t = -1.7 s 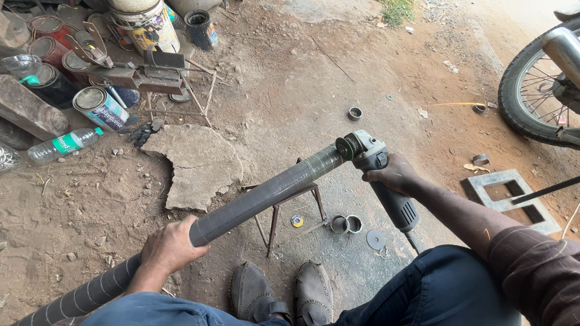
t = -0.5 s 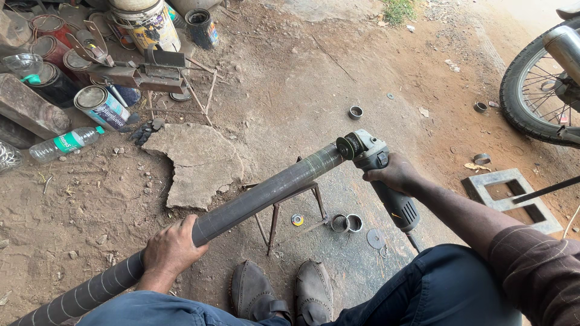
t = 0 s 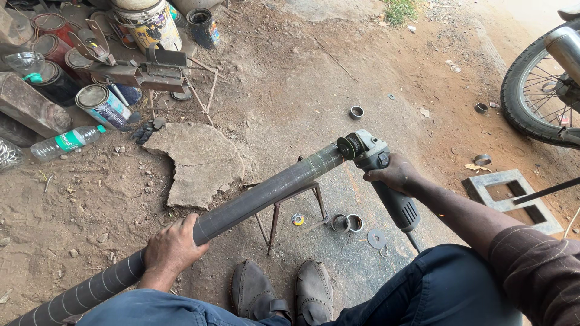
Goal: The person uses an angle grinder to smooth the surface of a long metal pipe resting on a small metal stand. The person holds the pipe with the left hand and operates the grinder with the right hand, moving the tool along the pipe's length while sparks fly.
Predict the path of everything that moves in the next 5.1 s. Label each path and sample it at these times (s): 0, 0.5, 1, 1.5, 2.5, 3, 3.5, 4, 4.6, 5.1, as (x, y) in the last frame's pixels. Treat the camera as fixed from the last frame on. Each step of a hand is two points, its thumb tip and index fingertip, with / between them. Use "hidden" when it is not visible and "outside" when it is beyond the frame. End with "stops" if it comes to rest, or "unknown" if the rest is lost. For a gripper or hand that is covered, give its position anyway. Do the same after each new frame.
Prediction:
left hand: (208, 247)/(195, 216) (209, 246)/(195, 215) (207, 246)/(193, 216) (207, 244)/(194, 213) (214, 245)/(213, 224) (211, 244)/(210, 219) (212, 243)/(211, 217) (212, 241)/(208, 213) stops

